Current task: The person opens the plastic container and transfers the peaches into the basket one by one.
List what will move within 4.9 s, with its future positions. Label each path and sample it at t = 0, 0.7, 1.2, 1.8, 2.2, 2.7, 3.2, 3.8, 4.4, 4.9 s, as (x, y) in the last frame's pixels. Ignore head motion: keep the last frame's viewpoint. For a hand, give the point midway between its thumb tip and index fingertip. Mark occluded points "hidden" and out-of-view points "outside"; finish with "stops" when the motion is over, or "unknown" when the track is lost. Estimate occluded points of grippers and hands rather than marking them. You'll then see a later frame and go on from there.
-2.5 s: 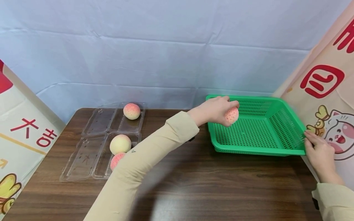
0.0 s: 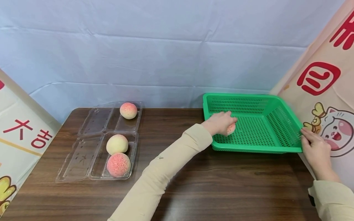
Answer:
pink and yellow peach: (228, 127) (227, 132) (226, 136) (224, 138) stops
left hand: (236, 128) (237, 131) (237, 132) (233, 132) (234, 131) (234, 130) (232, 129) (229, 126) (227, 123) (223, 120)

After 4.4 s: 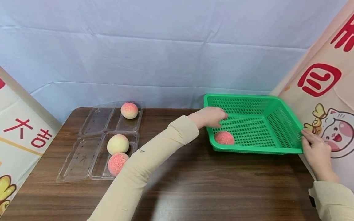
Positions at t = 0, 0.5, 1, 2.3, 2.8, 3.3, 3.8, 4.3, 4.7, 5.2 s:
left hand: (227, 124) (224, 121) (220, 118) (208, 115) (206, 115) (202, 115) (198, 114) (194, 112) (192, 113) (188, 111)

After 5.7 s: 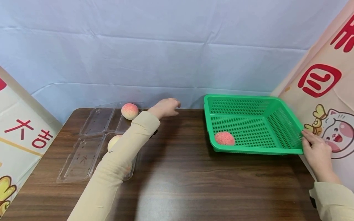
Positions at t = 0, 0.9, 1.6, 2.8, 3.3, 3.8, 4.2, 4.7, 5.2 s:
left hand: (184, 111) (177, 110) (171, 108) (157, 106) (153, 105) (150, 106) (148, 105) (144, 106) (141, 107)

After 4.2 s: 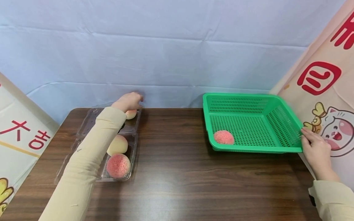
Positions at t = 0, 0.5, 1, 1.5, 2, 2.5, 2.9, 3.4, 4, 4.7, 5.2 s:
left hand: (146, 104) (142, 105) (139, 106) (138, 108) (138, 111) (138, 115) (137, 117) (136, 114) (135, 113) (136, 113) (138, 112)

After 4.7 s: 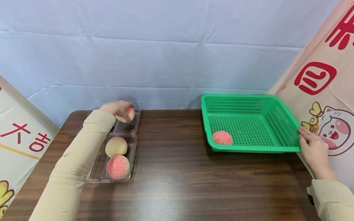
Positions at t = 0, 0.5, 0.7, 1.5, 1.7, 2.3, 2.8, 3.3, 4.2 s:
pink and yellow peach: (126, 114) (128, 113) (128, 113) (131, 112) (132, 112) (136, 113) (138, 114) (141, 114) (146, 116)
left hand: (135, 114) (137, 114) (138, 114) (141, 113) (141, 113) (145, 114) (147, 115) (150, 116) (155, 117)

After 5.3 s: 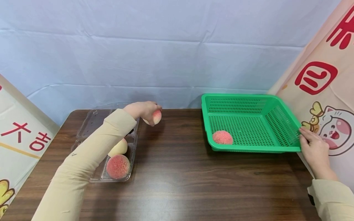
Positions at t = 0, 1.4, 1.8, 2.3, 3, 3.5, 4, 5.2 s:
pink and yellow peach: (153, 116) (161, 117) (164, 117) (167, 118) (171, 117) (174, 116) (177, 115) (184, 113)
left hand: (162, 117) (170, 119) (173, 119) (176, 119) (180, 119) (182, 117) (185, 116) (191, 114)

